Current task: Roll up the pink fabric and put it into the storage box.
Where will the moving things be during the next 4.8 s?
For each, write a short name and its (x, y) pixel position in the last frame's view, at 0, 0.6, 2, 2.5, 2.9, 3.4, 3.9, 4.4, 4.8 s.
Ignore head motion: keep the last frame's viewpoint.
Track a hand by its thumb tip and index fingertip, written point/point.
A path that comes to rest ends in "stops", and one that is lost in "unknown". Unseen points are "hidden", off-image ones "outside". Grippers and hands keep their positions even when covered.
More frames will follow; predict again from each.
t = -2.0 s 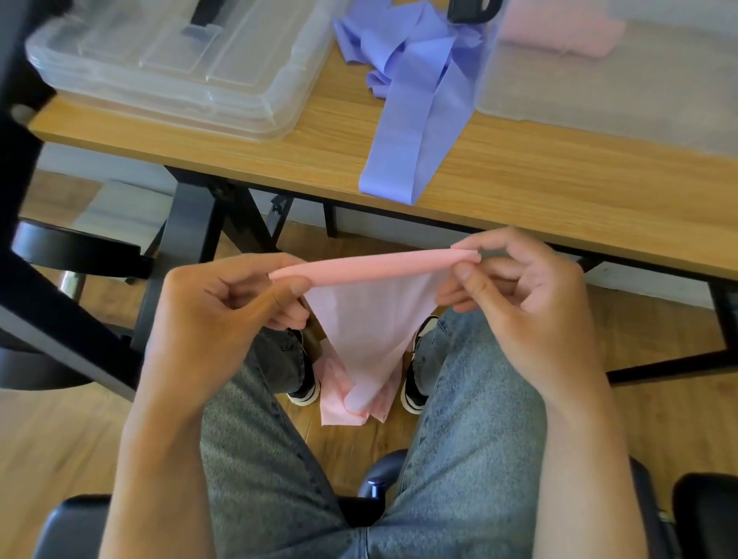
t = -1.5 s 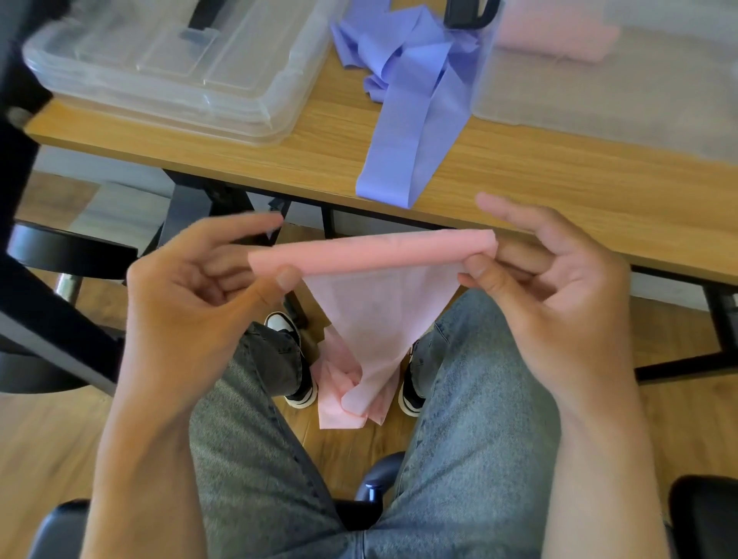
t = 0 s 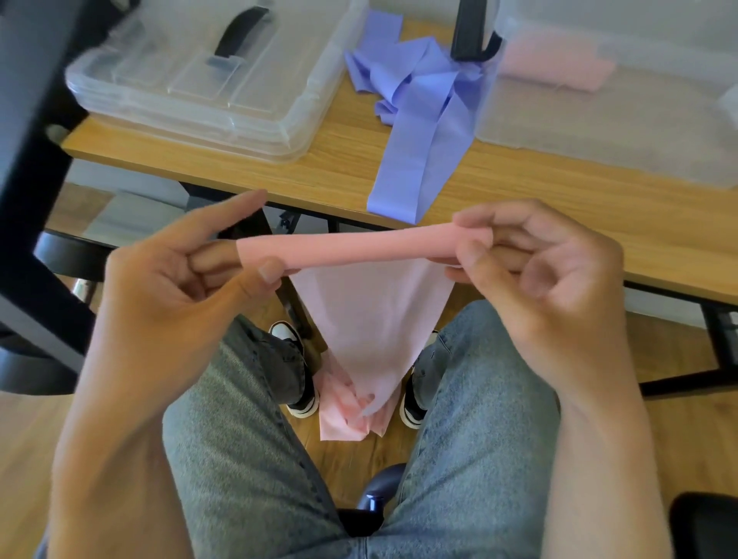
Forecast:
pink fabric band: (367, 249) (365, 251) (374, 323) (370, 325) (367, 326) (372, 297) (367, 293) (374, 281) (376, 292)
left hand: (274, 266)/(261, 193) (269, 262)/(274, 233) (277, 326)/(283, 283) (269, 354)/(281, 309) (269, 352)/(268, 282) (285, 326)/(285, 274) (284, 318)/(275, 251) (292, 305)/(293, 261) (296, 316)/(294, 261)
right hand: (463, 243)/(461, 221) (480, 248)/(475, 227) (478, 333)/(487, 285) (473, 330)/(472, 313) (469, 329)/(482, 275) (475, 301)/(469, 275) (458, 301)/(463, 257) (474, 277)/(462, 263) (467, 299)/(467, 256)

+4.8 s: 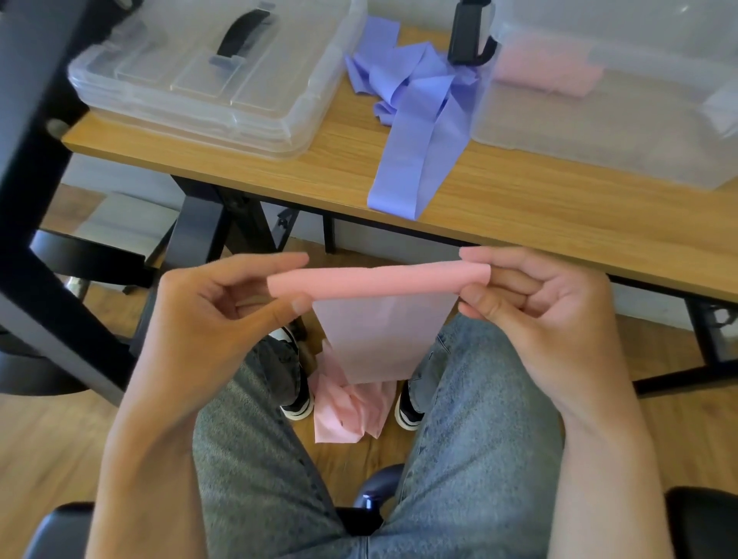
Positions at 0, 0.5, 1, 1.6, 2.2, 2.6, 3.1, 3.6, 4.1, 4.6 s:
pink fabric band: (378, 282) (387, 269) (383, 286) (373, 279) (376, 277) (378, 290) (376, 280) (377, 288) stops
left hand: (300, 305)/(298, 252) (307, 294)/(305, 247) (309, 309)/(311, 268) (295, 293)/(288, 246) (298, 287)/(302, 265) (309, 313)/(307, 263) (299, 284)/(300, 266) (312, 311)/(310, 280) (300, 301)/(299, 279) (312, 313)/(314, 286)
right hand: (467, 289)/(466, 248) (504, 253)/(476, 252) (471, 282)/(464, 259) (466, 283)/(463, 246) (470, 275)/(456, 261) (457, 296)/(451, 264) (476, 272)/(457, 259) (463, 289)/(455, 271) (463, 286)/(455, 264) (462, 293)/(452, 274)

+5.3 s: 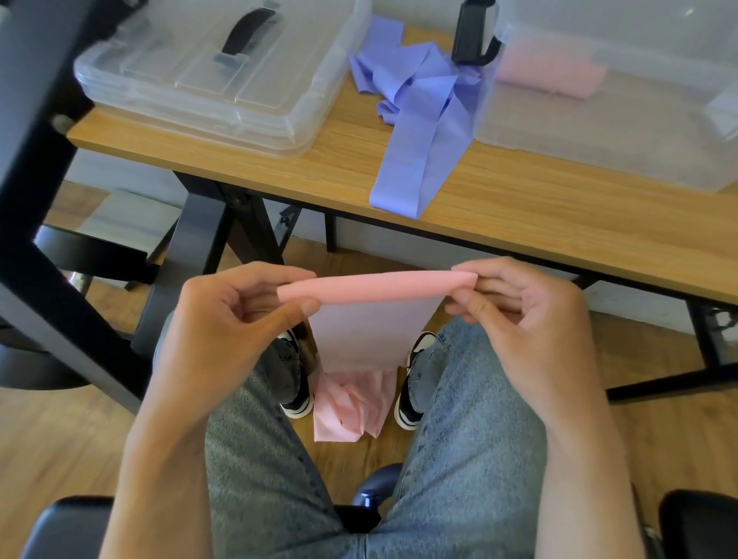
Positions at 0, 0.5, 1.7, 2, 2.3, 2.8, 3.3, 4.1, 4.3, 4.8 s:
pink fabric band: (377, 288) (374, 282) (375, 283) (376, 271) (372, 272) (370, 277) (370, 286) (360, 291) (365, 288) (366, 299)
left hand: (309, 310)/(310, 272) (298, 286)/(303, 265) (308, 304)/(307, 267) (304, 288)/(301, 255) (302, 290)/(290, 231) (307, 294)/(303, 258) (300, 300)/(301, 249) (308, 288)/(311, 263) (300, 300)/(301, 255) (289, 280)/(306, 279)
right hand: (457, 294)/(453, 271) (472, 279)/(462, 270) (457, 293)/(455, 274) (460, 287)/(462, 269) (451, 292)/(459, 250) (447, 300)/(448, 280) (442, 312)/(449, 257) (446, 290)/(438, 284) (444, 301)/(450, 262) (448, 291)/(453, 288)

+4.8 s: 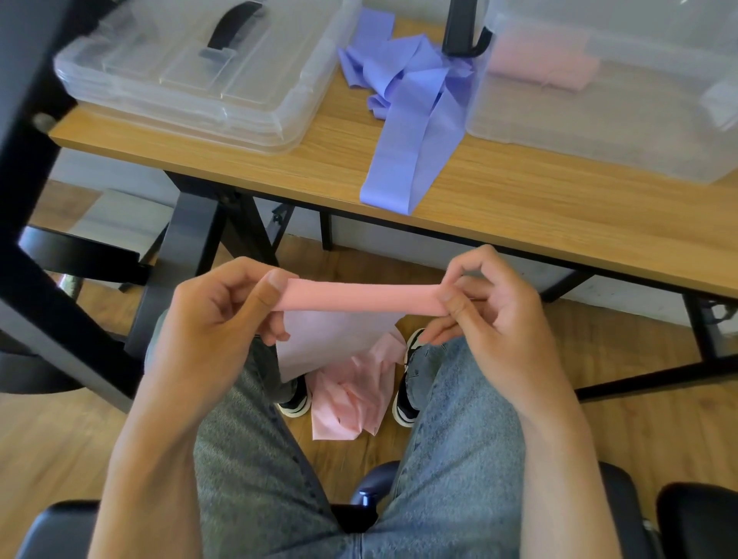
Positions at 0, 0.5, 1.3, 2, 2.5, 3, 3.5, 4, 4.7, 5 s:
left hand: (277, 279)/(296, 278) (288, 289)/(297, 272) (292, 295)/(290, 258) (299, 304)/(302, 271) (309, 309)/(304, 262) (307, 302)/(300, 258) (311, 312)/(310, 271) (312, 311)/(309, 269) (322, 320)/(323, 283) (323, 325)/(324, 287)
right hand: (441, 289)/(446, 286) (432, 294)/(431, 291) (436, 301)/(441, 264) (426, 304)/(428, 279) (423, 300)/(426, 272) (416, 302)/(417, 277) (414, 297)/(415, 266) (410, 299)/(412, 271) (415, 297)/(417, 260) (409, 309)/(411, 267)

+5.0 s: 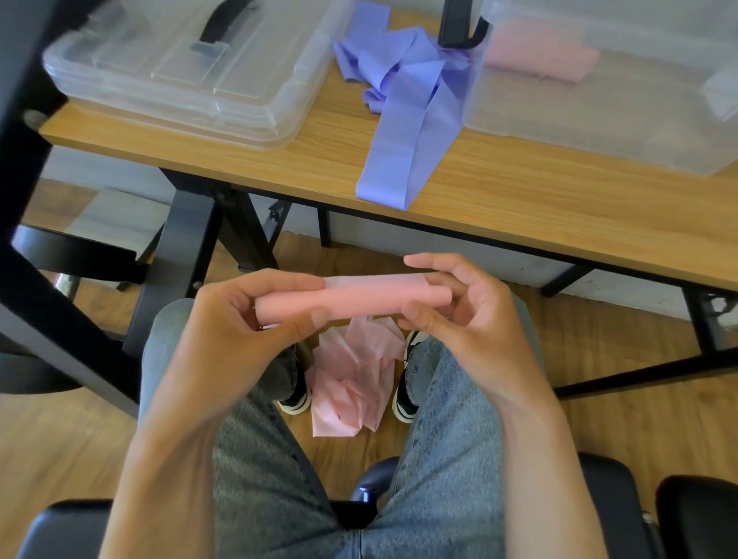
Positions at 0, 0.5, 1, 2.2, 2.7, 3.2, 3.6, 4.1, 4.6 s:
pink fabric band: (354, 300) (356, 301) (362, 301) (381, 295) (418, 309) (406, 315) (410, 309) (416, 310) (427, 238)
left hand: (319, 322)/(319, 284) (320, 325)/(324, 285) (328, 334)/(332, 290) (355, 344)/(351, 313) (388, 357)/(378, 326) (415, 288)/(417, 275) (423, 272)/(412, 217) (421, 287)/(421, 235) (402, 198)/(387, 177)
right hand: (406, 304)/(408, 262) (404, 304)/(406, 270) (404, 309)/(409, 273) (420, 284)/(409, 250) (389, 267)/(406, 298) (362, 311)/(358, 297) (374, 299)/(381, 330) (387, 303)/(375, 315) (424, 263)/(436, 249)

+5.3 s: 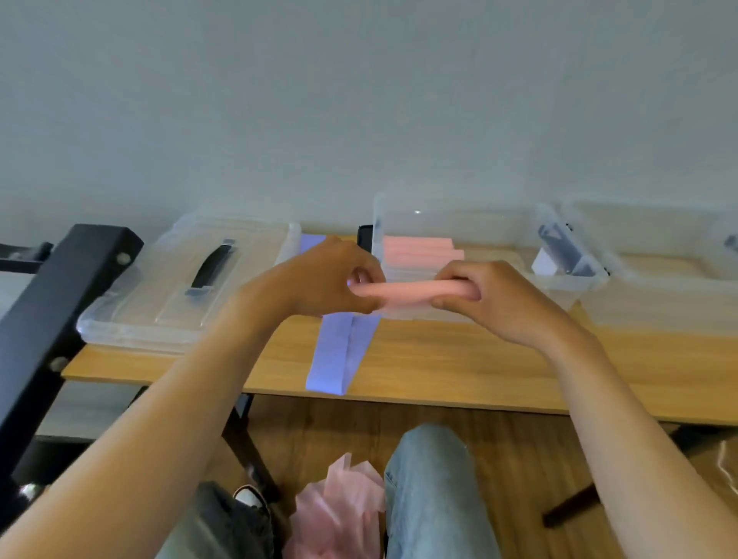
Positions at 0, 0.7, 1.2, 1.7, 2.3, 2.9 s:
pink fabric band: (413, 292) (439, 253) (428, 266) (425, 272) (436, 268) (436, 268)
left hand: (370, 303)/(381, 293) (419, 260)/(418, 243) (403, 273)/(409, 259) (401, 274)/(402, 264) (412, 234)/(410, 236) (333, 292)/(327, 303)
right hand: (432, 301)/(432, 292) (454, 265)/(453, 251) (433, 274)/(437, 266) (430, 288)/(434, 267) (421, 239)/(421, 244) (357, 295)/(357, 309)

